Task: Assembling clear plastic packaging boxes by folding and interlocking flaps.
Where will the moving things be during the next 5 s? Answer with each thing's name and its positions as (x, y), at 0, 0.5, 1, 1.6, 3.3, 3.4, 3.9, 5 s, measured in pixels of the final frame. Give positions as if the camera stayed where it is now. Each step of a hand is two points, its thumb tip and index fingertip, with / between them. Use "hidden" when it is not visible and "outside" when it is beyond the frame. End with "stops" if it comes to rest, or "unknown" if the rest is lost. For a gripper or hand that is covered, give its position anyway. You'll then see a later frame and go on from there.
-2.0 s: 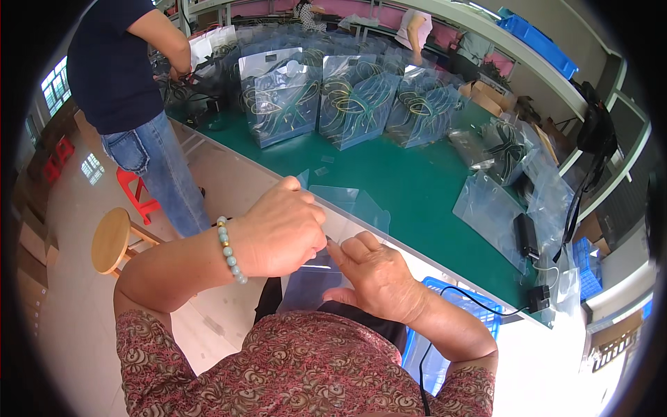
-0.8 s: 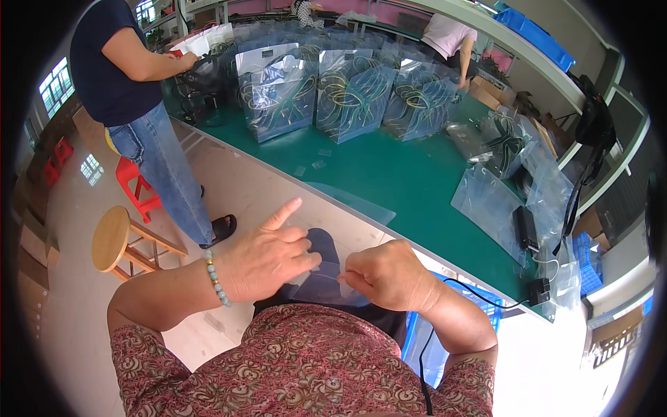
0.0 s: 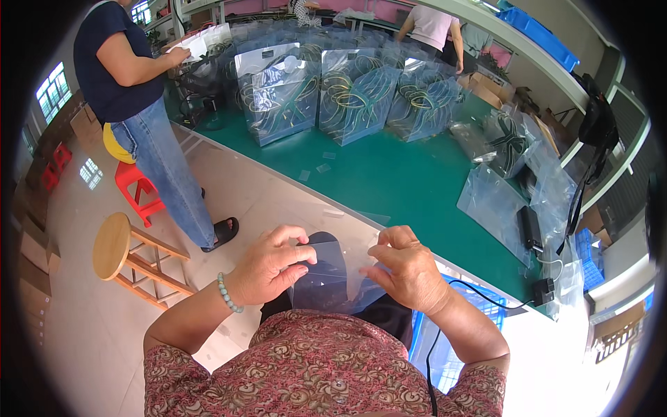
clear plastic folding box: (336, 261) (342, 253) (348, 258) (353, 241) (351, 240) (351, 240) (349, 247) (354, 278)
left hand: (302, 269)/(311, 248) (324, 286)/(328, 275) (330, 289)/(332, 284) (339, 286)/(348, 284) (339, 281)/(343, 265) (339, 281)/(343, 265) (335, 287)/(333, 286) (319, 305)/(313, 306)
right hand: (368, 274)/(376, 251) (371, 291)/(369, 271) (370, 297)/(376, 294) (374, 307)/(376, 298) (369, 287)/(368, 259) (370, 287)/(367, 260) (368, 302)/(367, 296) (392, 291)/(391, 288)

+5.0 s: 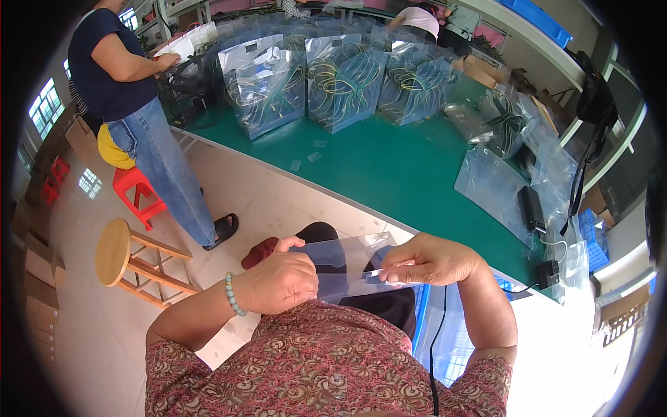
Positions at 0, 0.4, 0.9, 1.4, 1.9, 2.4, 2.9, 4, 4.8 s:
clear plastic folding box: (349, 266) (347, 256) (356, 244) (347, 250) (345, 250) (348, 256) (348, 252) (360, 254) (371, 250)
left hand: (315, 294)/(310, 296) (331, 282)/(322, 264) (335, 270)/(344, 254) (326, 261)/(332, 245) (324, 263)/(324, 258) (334, 275)/(320, 275) (343, 297)/(332, 291) (320, 265)/(329, 262) (344, 262)/(331, 244)
right hand: (389, 277)/(388, 275) (379, 242)/(387, 253) (386, 238)/(387, 226) (382, 268)/(375, 246) (385, 264)/(378, 262) (387, 276)/(382, 276) (376, 255)/(365, 219) (386, 211)/(383, 223) (401, 211)/(396, 216)

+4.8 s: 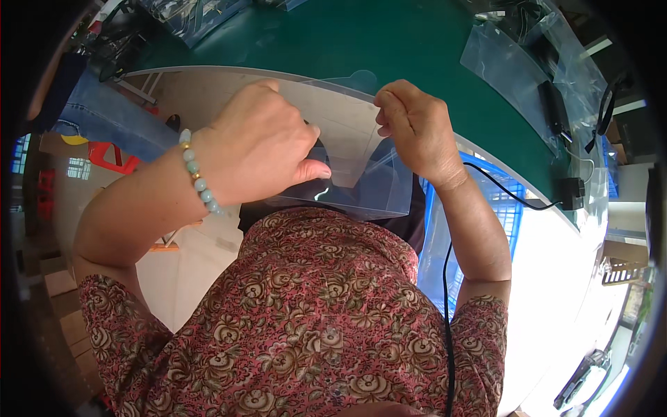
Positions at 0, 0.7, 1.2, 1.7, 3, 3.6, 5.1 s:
clear plastic folding box: (349, 151) (387, 137) (349, 144) (341, 144) (368, 129) (372, 147) (370, 166)
left hand: (313, 174)/(293, 152) (359, 198)/(369, 189) (289, 122)/(305, 101) (328, 118)/(301, 56) (277, 175)/(286, 171) (392, 164)/(402, 134) (394, 155)/(387, 133)
right hand: (387, 94)/(380, 100) (394, 92)/(389, 109) (394, 89)/(387, 102) (377, 126)/(377, 101) (418, 118)/(427, 82) (418, 143)/(421, 106) (412, 155)/(427, 148)

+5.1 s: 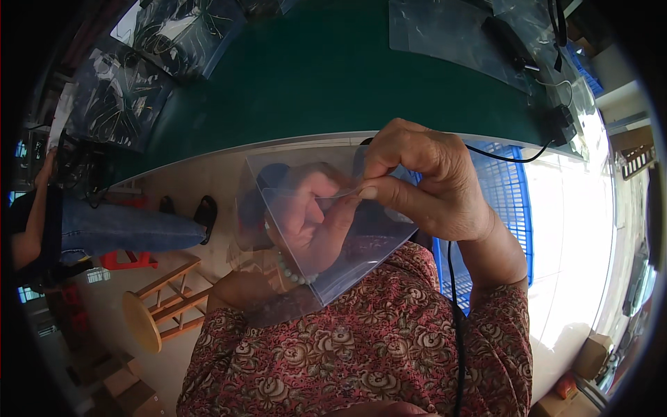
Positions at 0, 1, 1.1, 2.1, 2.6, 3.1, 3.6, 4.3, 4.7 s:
clear plastic folding box: (328, 224) (332, 234) (331, 235) (351, 232) (349, 236) (347, 236) (352, 237) (505, 263) (468, 269)
left hand: (351, 197)/(333, 181) (362, 210)/(365, 192) (363, 207)/(368, 192) (382, 213)/(390, 191) (377, 219)/(388, 195) (380, 218)/(388, 199) (382, 215)/(388, 194) (474, 222)/(470, 233) (443, 241)/(441, 234)
right hand: (362, 197)/(374, 184) (382, 222)/(382, 208) (391, 234)/(384, 210) (395, 235)/(403, 213) (412, 231)/(403, 214) (392, 225)/(396, 205) (409, 223)/(402, 215) (541, 274)/(540, 259) (501, 275)/(496, 269)

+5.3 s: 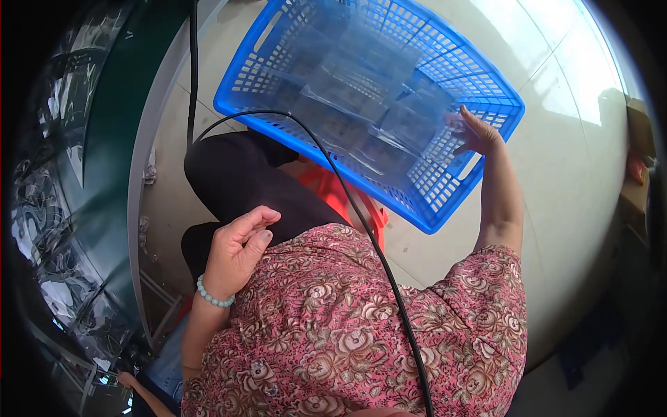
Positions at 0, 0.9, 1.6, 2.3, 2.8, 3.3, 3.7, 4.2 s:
stack of flat clear plastic sheets: (77, 108) (77, 108) (77, 108) (57, 122) (67, 124) (71, 227) (71, 250) (91, 284)
left hand: (267, 233)/(275, 212) (266, 238)/(270, 219) (249, 254)/(243, 234) (76, 239)/(73, 226) (103, 175)/(97, 155) (129, 240)/(112, 231) (130, 236)/(114, 228) (128, 230)/(113, 222)
right hand: (476, 106)/(452, 115) (458, 107)/(446, 109) (120, 64)/(106, 59) (96, 82)/(99, 69) unknown

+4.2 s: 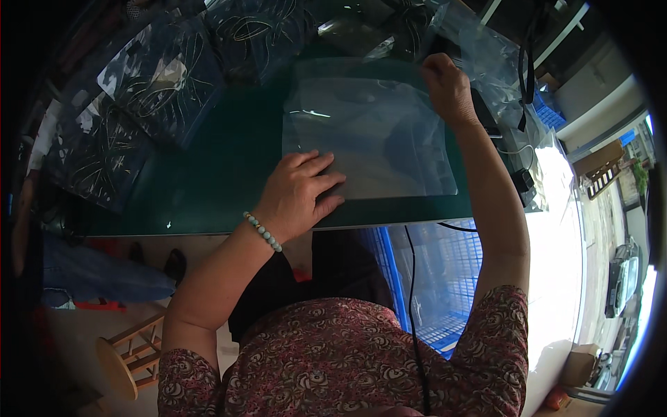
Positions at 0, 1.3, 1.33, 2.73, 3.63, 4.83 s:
clear plastic box blank: (370, 125) (298, 204) (288, 210) (319, 149) (310, 159) (308, 138)
left hand: (339, 197)/(338, 177) (185, 266)/(199, 267) (161, 282)/(189, 285) (297, 186)/(302, 168) (297, 225)/(302, 210) (266, 196)/(261, 189)
right hand: (426, 69)/(426, 63) (420, 79)/(418, 68) (412, 84)/(411, 70) (380, 124)/(378, 140) (374, 131)/(379, 146) (343, 178)/(333, 164)

